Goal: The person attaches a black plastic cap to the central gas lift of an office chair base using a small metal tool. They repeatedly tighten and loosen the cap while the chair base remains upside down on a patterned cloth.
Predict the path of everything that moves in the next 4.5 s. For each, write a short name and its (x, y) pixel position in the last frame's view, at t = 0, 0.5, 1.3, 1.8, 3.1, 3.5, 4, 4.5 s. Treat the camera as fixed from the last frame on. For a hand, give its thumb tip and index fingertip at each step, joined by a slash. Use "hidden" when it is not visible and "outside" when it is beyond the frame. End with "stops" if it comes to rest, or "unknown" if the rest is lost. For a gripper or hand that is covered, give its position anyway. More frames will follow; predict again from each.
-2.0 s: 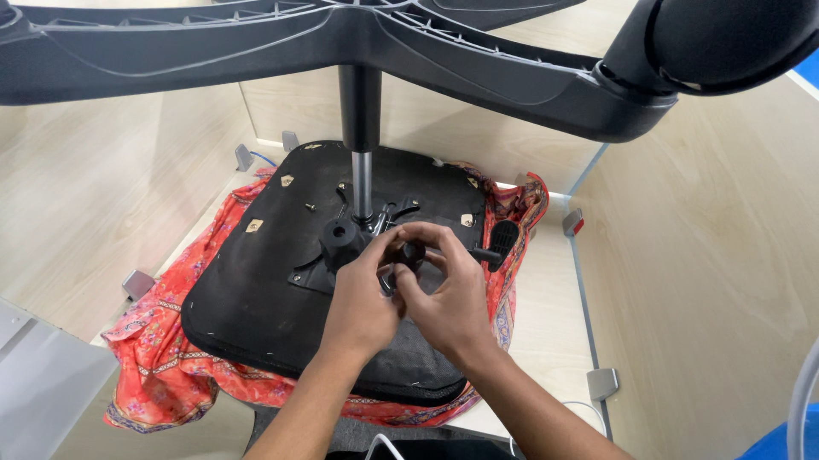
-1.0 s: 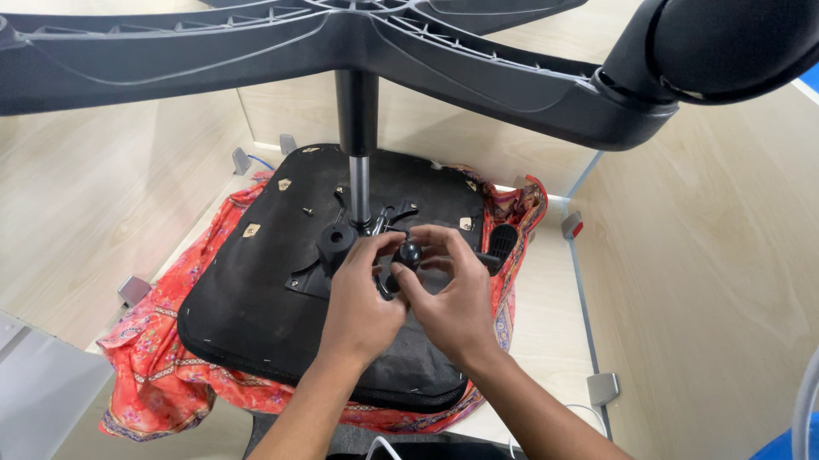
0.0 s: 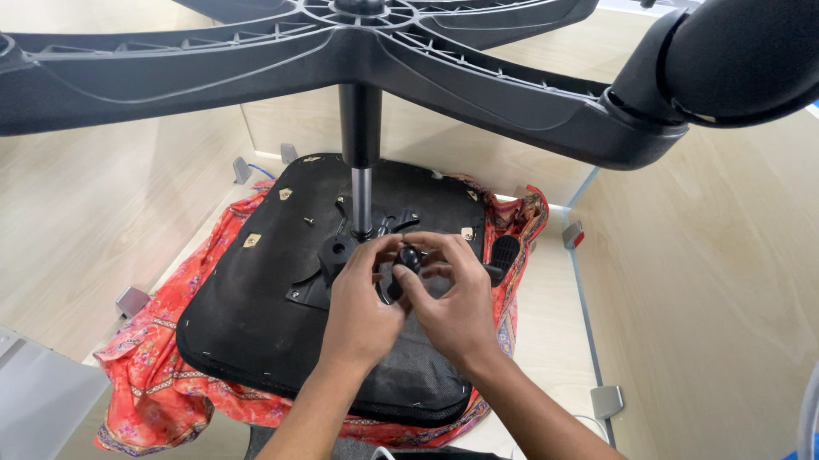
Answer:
black-handled screwdriver tool: (406, 263) (402, 272) (404, 262) (395, 244) (395, 266) (382, 274) stops
left hand: (410, 281)/(397, 238) (412, 288)/(401, 240) (403, 284)/(392, 235) (397, 267)/(385, 243) (399, 282)/(389, 236) (396, 281)/(387, 251) (400, 279)/(382, 251) (408, 281)/(390, 254)
right hand: (402, 270)/(406, 239) (404, 278)/(404, 243) (396, 269)/(402, 238) (393, 251)/(389, 215) (392, 268)/(386, 246) (382, 265)/(378, 239) (387, 264)/(380, 238) (392, 266)/(386, 243)

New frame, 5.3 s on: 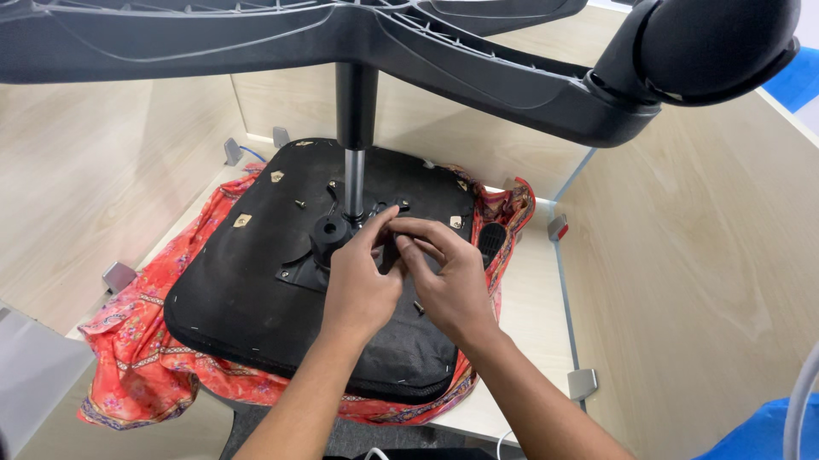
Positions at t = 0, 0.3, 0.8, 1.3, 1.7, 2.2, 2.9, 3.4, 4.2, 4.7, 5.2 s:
black-handled screwdriver tool: (390, 250) (390, 248) (386, 241) (373, 250) (376, 255) (374, 248) (369, 246) (370, 245) (383, 239) (377, 244) (373, 244)
left hand: (405, 257)/(396, 213) (405, 253)/(396, 208) (399, 252)/(389, 206) (391, 256)/(382, 205) (399, 256)/(383, 207) (391, 256)/(374, 218) (391, 254)/(364, 210) (388, 256)/(362, 216) (387, 250)/(374, 201) (390, 247)/(379, 196) (385, 251)/(378, 198)
right hand: (394, 243)/(390, 224) (391, 241)/(391, 215) (390, 236)/(389, 211) (379, 240)/(375, 221) (375, 247)/(376, 227) (374, 239)/(374, 218) (368, 243)/(367, 222) (368, 249)/(368, 226) (389, 234)/(389, 210) (382, 237)/(383, 210) (377, 238)/(375, 212)

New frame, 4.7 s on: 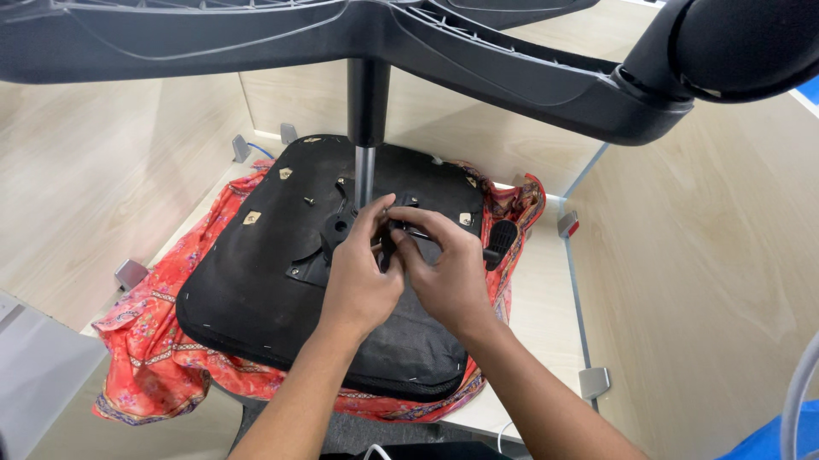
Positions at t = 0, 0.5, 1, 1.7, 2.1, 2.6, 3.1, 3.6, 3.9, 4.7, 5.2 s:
left hand: (401, 245)/(389, 195) (395, 249)/(388, 196) (398, 251)/(380, 201) (398, 246)/(389, 194) (403, 247)/(394, 194) (407, 246)/(397, 195) (404, 245)/(389, 195) (403, 249)/(387, 200) (395, 252)/(377, 208) (394, 247)/(382, 196) (396, 248)/(380, 197)

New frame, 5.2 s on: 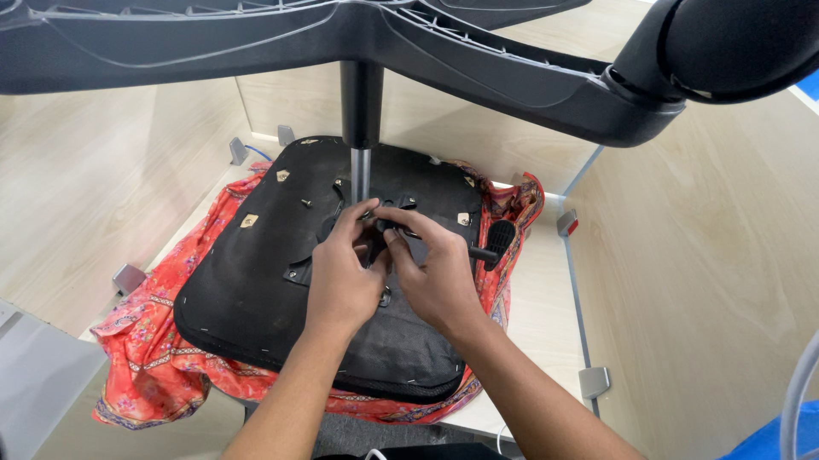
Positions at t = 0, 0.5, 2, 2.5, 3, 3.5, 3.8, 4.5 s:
black-handled screwdriver tool: (380, 236) (382, 238) (388, 241) (393, 242) (389, 244) (385, 247) (394, 235) (394, 249)
left hand: (392, 250)/(375, 199) (394, 251)/(375, 201) (408, 255)/(378, 213) (410, 256)/(384, 212) (407, 254)/(381, 215) (404, 257)/(381, 217) (403, 249)/(389, 196) (407, 256)/(384, 207)
right hand: (384, 234)/(379, 211) (387, 238)/(380, 210) (387, 244)/(389, 222) (393, 245)/(392, 218) (394, 243)/(395, 223) (389, 244)/(391, 219) (403, 232)/(399, 205) (397, 247)/(395, 221)

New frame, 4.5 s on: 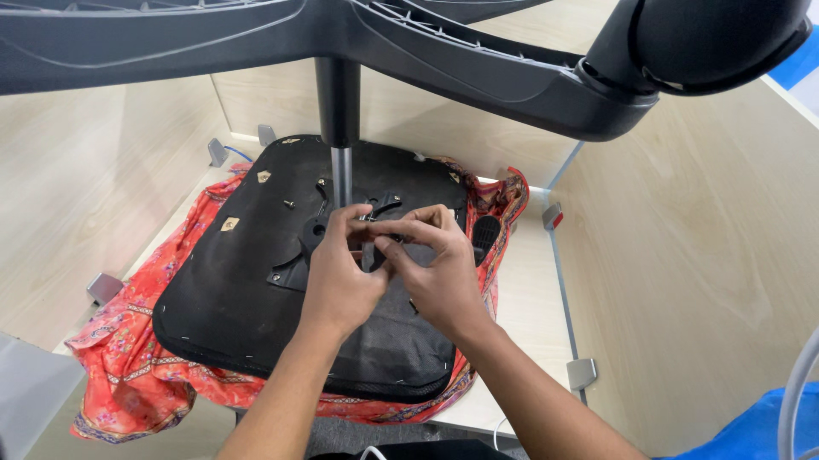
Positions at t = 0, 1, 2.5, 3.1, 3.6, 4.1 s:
black-handled screwdriver tool: (380, 249) (377, 247) (366, 252) (366, 259) (364, 254) (365, 248)
left hand: (394, 257)/(369, 207) (395, 256)/(376, 213) (376, 263)/(359, 240) (389, 265)/(364, 220) (385, 258)/(370, 219) (381, 266)/(373, 228)
right hand: (383, 247)/(380, 221) (377, 251)/(378, 219) (365, 253)/(363, 227) (366, 246)/(363, 227) (361, 254)/(359, 228) (362, 248)/(362, 222)

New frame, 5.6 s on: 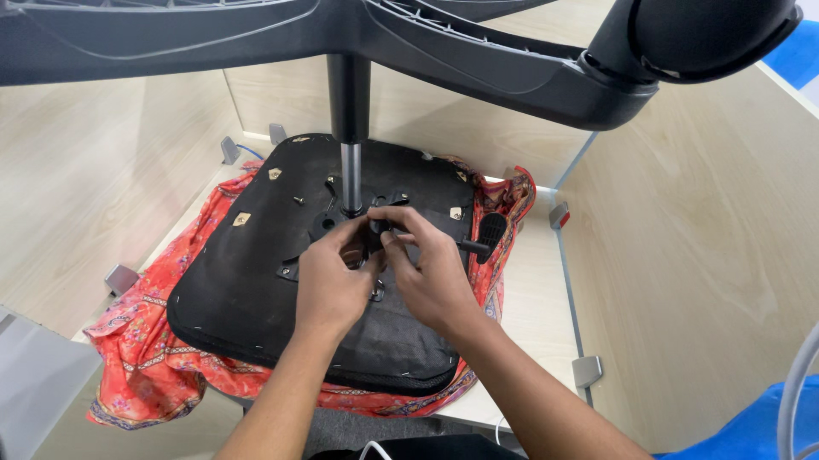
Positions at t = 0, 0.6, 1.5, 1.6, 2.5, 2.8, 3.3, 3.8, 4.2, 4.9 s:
right hand: (379, 236)/(373, 213) (368, 254)/(365, 230) (374, 250)/(375, 225) (377, 244)/(376, 218) (375, 234)/(379, 204) (366, 235)/(373, 215) (369, 239)/(370, 215) (376, 229)/(374, 203) (372, 233)/(369, 207) (364, 242)/(365, 215)

